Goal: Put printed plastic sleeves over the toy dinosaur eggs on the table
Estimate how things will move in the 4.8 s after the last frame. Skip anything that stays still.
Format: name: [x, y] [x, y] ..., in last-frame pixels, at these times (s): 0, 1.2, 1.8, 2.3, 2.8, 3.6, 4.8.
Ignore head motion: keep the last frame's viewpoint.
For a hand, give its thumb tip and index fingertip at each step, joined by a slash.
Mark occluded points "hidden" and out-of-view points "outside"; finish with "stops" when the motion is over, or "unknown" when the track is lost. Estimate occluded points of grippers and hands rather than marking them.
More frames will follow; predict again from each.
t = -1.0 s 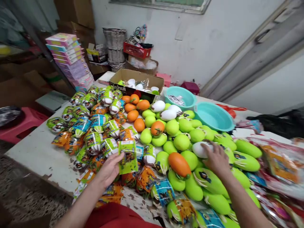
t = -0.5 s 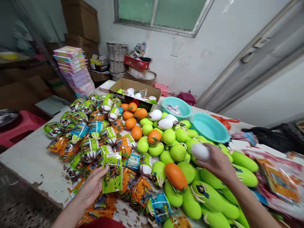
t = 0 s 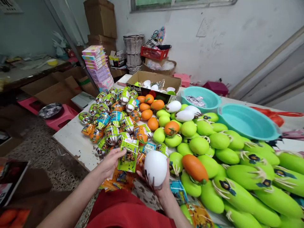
white toy dinosaur egg: [155, 168] [124, 187] [127, 182] [124, 192] [123, 193] [125, 185] [106, 101]
green printed plastic sleeve: [128, 155] [118, 176] [124, 169] [124, 175] [123, 180] [124, 186] [106, 100]
left hand: [127, 151]/[129, 152] [123, 168]/[126, 171] [112, 159]/[115, 148] [120, 184]/[127, 174] [118, 192]/[128, 178] [113, 201]/[125, 184] [105, 97]/[104, 99]
right hand: [165, 159]/[149, 156] [129, 189]/[124, 171] [130, 189]/[126, 168] [126, 194]/[124, 173] [126, 190]/[124, 177] [124, 202]/[126, 185] unknown

